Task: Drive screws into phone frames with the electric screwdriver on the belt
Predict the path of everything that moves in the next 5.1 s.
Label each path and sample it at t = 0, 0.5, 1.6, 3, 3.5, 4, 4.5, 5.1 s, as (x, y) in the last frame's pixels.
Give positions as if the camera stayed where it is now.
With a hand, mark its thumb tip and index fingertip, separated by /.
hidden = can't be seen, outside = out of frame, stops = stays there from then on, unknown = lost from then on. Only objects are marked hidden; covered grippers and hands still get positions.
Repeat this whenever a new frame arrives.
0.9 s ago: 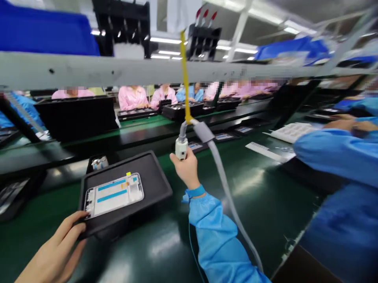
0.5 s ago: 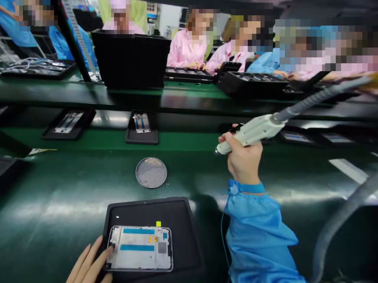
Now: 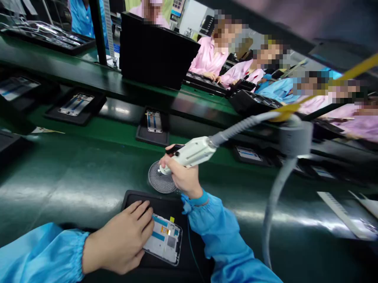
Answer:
white electric screwdriver: (189, 155) (177, 154) (265, 193) (197, 198) (194, 199) (192, 205) (218, 194) (305, 193)
black tray with phone frame: (162, 238) (159, 231) stops
left hand: (150, 253)/(155, 223) (153, 250)/(156, 222) (158, 248)/(159, 220) (159, 250)/(159, 222) (160, 250)/(159, 222) (159, 248)/(160, 224) (159, 253)/(159, 224) (147, 225)/(160, 206)
right hand: (165, 158)/(168, 149) (156, 157)/(159, 152) (231, 181)/(232, 170) (167, 201)/(167, 189) (167, 202)/(167, 191) (166, 205)/(165, 196) (187, 192)/(190, 180) (237, 176)/(251, 164)

